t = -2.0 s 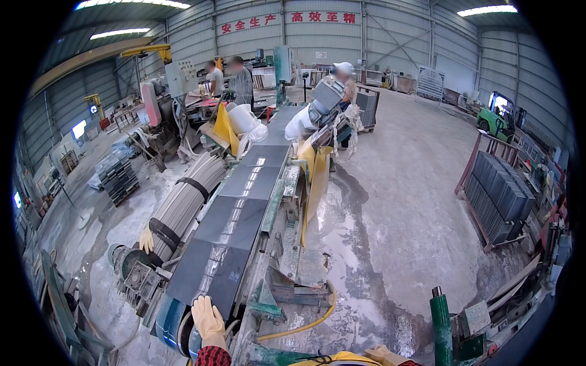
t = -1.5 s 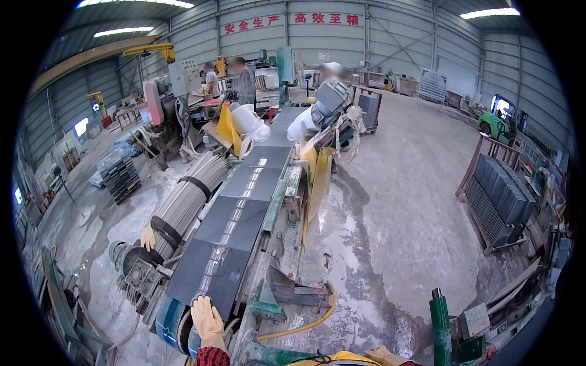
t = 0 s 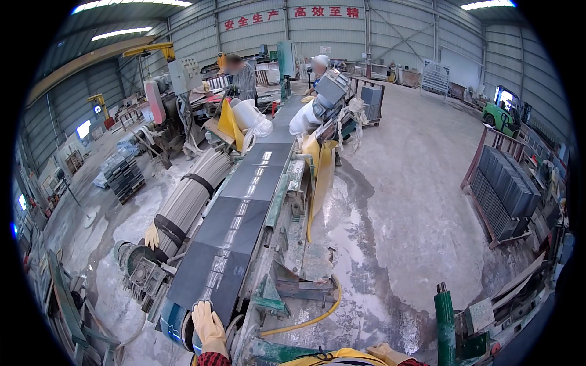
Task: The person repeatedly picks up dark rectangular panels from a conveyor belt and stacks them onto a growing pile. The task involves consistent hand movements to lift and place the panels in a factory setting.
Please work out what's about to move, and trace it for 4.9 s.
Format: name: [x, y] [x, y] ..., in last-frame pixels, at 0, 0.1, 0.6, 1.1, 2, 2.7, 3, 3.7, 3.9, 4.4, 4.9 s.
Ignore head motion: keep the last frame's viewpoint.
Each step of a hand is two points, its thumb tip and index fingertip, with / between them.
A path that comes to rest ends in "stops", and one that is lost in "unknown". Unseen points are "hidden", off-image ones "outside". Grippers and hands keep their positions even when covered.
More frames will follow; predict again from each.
dark gray square stone panel: [210, 280] [210, 280] [210, 280] [210, 280] [195, 293] [172, 279] [174, 287] [463, 342] [505, 362] hidden hidden
left hand: [213, 314]/[207, 303] [213, 315]/[208, 304] [213, 317]/[207, 306] [213, 320]/[206, 309] [202, 322]/[186, 320] [179, 291]/[176, 289] [179, 302]/[179, 292] [365, 340]/[375, 323] [433, 347]/[433, 343] outside outside
right hand: [365, 353]/[364, 353] [366, 352]/[364, 353] [366, 352]/[367, 353] [367, 353]/[367, 353] [370, 355]/[369, 345] [370, 359]/[372, 353] [376, 348]/[376, 349] [415, 350]/[404, 342] outside outside outside

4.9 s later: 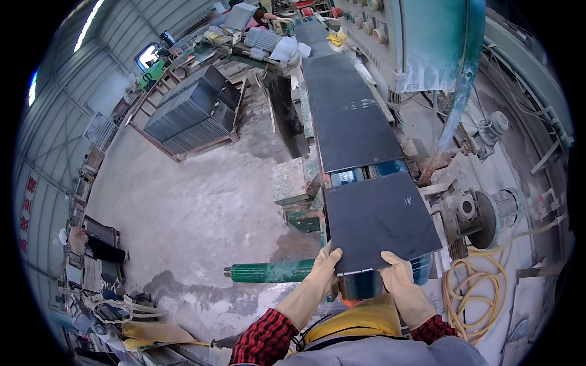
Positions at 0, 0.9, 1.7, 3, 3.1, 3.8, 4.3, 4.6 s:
dark gray square stone panel: [382, 222] [370, 199] outside stops
left hand: [342, 251]/[347, 239] [321, 241]/[323, 238] outside outside outside outside stops
right hand: [385, 255]/[383, 247] [380, 237]/[370, 247] [254, 307]/[253, 319] [270, 342]/[274, 343] [269, 342]/[273, 344] [280, 331]/[285, 333] [278, 337]/[283, 340] [277, 328]/[277, 337]

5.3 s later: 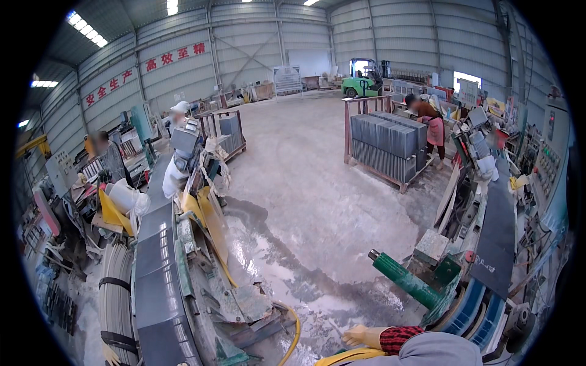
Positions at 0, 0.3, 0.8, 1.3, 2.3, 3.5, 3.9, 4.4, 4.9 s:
left hand: outside/[184, 365] outside outside outside outside outside outside outside [194, 346]/[182, 339]
right hand: [342, 334]/[348, 336] [344, 333]/[350, 336] [341, 334]/[341, 339] [343, 333]/[342, 338] [342, 336]/[342, 340] [341, 337]/[344, 340] [342, 338]/[341, 343] [351, 329]/[351, 332] [362, 330]/[364, 332]

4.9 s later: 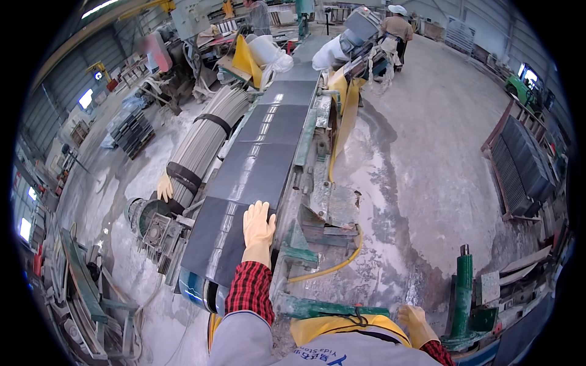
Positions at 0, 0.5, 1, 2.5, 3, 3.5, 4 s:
dark gray square stone panel: [224, 240] [224, 240] [224, 240] [222, 261] [219, 262] [373, 273] [495, 351]
left hand: [273, 216]/[265, 204] [261, 267]/[255, 251] [201, 261]/[188, 253] [193, 279]/[193, 273] [197, 274]/[199, 253] [298, 289]/[307, 281] [483, 333]/[477, 331]
right hand: [406, 306]/[406, 309] [401, 302]/[404, 307] [403, 293]/[405, 297] [393, 294]/[391, 296] [397, 297]/[393, 298] [431, 300]/[411, 290] outside

